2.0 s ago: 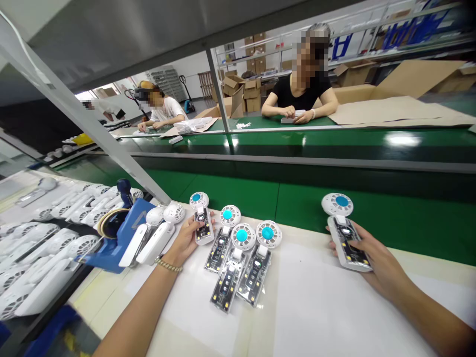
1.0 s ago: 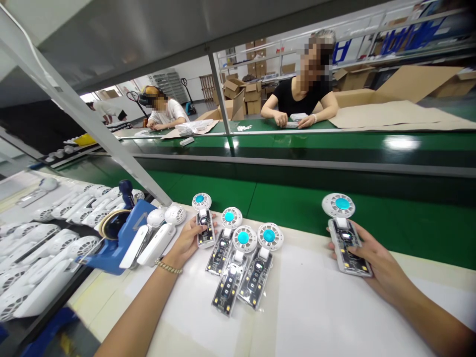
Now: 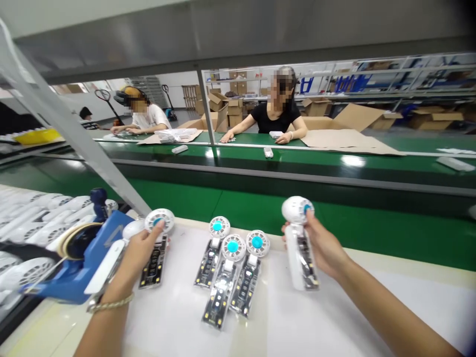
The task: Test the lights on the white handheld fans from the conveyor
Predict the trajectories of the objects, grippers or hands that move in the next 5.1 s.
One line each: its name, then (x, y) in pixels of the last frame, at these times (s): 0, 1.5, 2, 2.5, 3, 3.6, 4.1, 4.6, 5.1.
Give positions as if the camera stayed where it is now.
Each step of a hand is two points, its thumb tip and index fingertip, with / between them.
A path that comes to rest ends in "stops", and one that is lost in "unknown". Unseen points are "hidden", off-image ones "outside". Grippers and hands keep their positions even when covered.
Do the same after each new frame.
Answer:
white handheld fan: (155, 248) (167, 244) stops
white handheld fan: (300, 244) (176, 266) stops
white handheld fan: (212, 252) (246, 267) (243, 245) (243, 244) (245, 246) (247, 247) stops
white handheld fan: (249, 273) (290, 269) (354, 257) (352, 254) stops
left hand: (162, 222)/(165, 233) (259, 269)/(246, 257) (251, 244)/(248, 236) (251, 249)/(247, 235) (252, 250)/(247, 235) (254, 254)/(248, 237) (256, 254)/(250, 235) stops
right hand: (305, 211)/(288, 226) (289, 278)/(287, 252) (351, 255)/(341, 243) (350, 256)/(340, 241) (349, 257)/(339, 242) (350, 260)/(339, 242) (349, 258)/(339, 243) (350, 258)/(339, 242) (350, 264)/(338, 240)

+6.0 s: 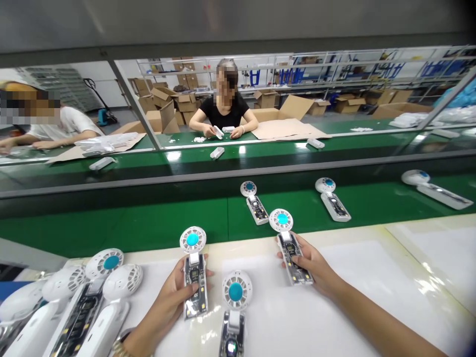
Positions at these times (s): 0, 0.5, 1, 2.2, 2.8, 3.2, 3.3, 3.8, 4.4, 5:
white handheld fan: (194, 273) (175, 309) (173, 319) (132, 346) (132, 346) hidden hidden hidden hidden hidden
white handheld fan: (290, 248) (288, 259) (285, 273) outside stops
white handheld fan: (254, 202) (254, 202) (254, 202) (195, 208) (171, 268) (153, 290) (156, 289) stops
white handheld fan: (332, 199) (332, 199) (332, 199) (271, 208) (295, 247) (287, 256) stops
left hand: (201, 282)/(202, 255) (178, 270)/(199, 280) (181, 268)/(198, 272) (208, 207)/(204, 206) (172, 264)/(178, 262) (152, 301)/(153, 274) (153, 303)/(152, 275) (158, 300)/(158, 274) (159, 301)/(154, 276) (159, 303)/(159, 274)

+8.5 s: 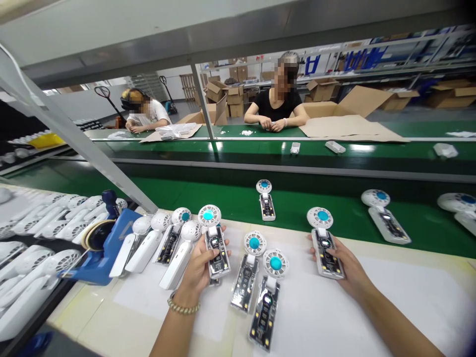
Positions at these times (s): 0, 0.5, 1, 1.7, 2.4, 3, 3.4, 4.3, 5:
white handheld fan: (172, 236) (172, 236) (172, 236) (172, 236) (172, 236) (172, 236) (172, 236) (171, 239) (203, 183)
white handheld fan: (180, 256) (180, 256) (180, 256) (180, 256) (180, 256) (180, 256) (180, 256) (185, 262) (216, 189)
white handheld fan: hidden hidden hidden (206, 256) (206, 256) (206, 256) (206, 256) (204, 250) (224, 191)
white handheld fan: (248, 272) (248, 272) (248, 272) (248, 272) (248, 272) (248, 272) (248, 272) (244, 248) (244, 200)
white handheld fan: (128, 247) (128, 247) (128, 247) (128, 247) (128, 247) (128, 247) (128, 247) (154, 220) (178, 179)
white handheld fan: (147, 243) (147, 243) (147, 243) (147, 243) (147, 243) (147, 243) (147, 243) (163, 228) (194, 181)
white handheld fan: (214, 241) (215, 242) (217, 241) (226, 259) (224, 258) (224, 258) (224, 258) (221, 247) (234, 193)
white handheld fan: (325, 243) (323, 243) (323, 244) (308, 275) stops
white handheld fan: (266, 200) (266, 200) (266, 200) (266, 200) (222, 191) (360, 284) (350, 270) stops
white handheld fan: (385, 216) (385, 216) (385, 216) (385, 216) (321, 213) (362, 252) (397, 285) stops
left hand: (222, 249)/(220, 229) (223, 251)/(220, 229) (224, 251)/(220, 229) (235, 243)/(227, 226) (236, 193)/(233, 194) (362, 289)/(337, 265) (142, 285)/(116, 270) (176, 273)/(166, 239) (212, 202)/(205, 190)
right hand: (327, 246)/(319, 233) (323, 250)/(317, 233) (324, 250)/(317, 232) (304, 261)/(299, 259) (312, 214)/(314, 209) unknown

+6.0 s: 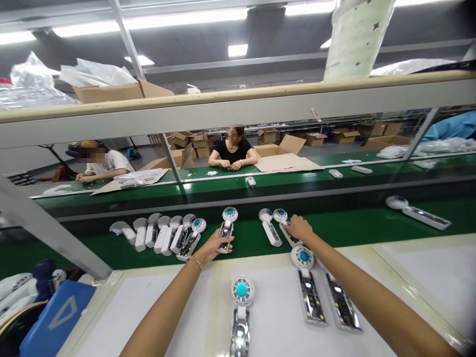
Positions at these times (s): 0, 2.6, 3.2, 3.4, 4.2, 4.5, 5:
white handheld fan: (227, 230) (195, 258) (201, 256) (200, 256) (197, 258) (197, 258) (190, 275)
white handheld fan: (287, 227) (348, 244) (348, 242) (344, 242) (345, 244) (346, 244) (357, 258)
left hand: (234, 236)/(229, 231) (200, 267)/(198, 252) (200, 264)/(198, 250) (200, 265)/(198, 251) (200, 268)/(200, 253) (199, 268)/(199, 252) (183, 249)/(197, 258)
right hand: (283, 226)/(289, 223) (348, 247)/(345, 240) (349, 246)/(345, 237) (347, 249)/(342, 239) (348, 252)/(343, 240) (348, 252)/(344, 239) (372, 240)/(349, 243)

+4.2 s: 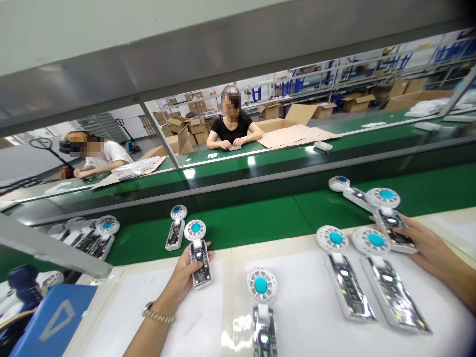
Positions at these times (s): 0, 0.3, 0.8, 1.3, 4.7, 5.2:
white handheld fan: (198, 254) (198, 253) (190, 276) (204, 221) (100, 245) (100, 245)
white handheld fan: (390, 220) (393, 220) (414, 237) (365, 197) (267, 220) (267, 220)
white handheld fan: (351, 193) (351, 193) (351, 193) (351, 193) (208, 250) (208, 250)
left hand: (206, 261)/(205, 243) (205, 262)/(204, 243) (183, 241)/(202, 249) (207, 219)/(197, 215) (220, 256)/(214, 241) (221, 257)/(216, 240)
right hand: (390, 228)/(380, 214) (391, 229)/(382, 213) (428, 211)/(390, 218) (353, 190)/(363, 176) unknown

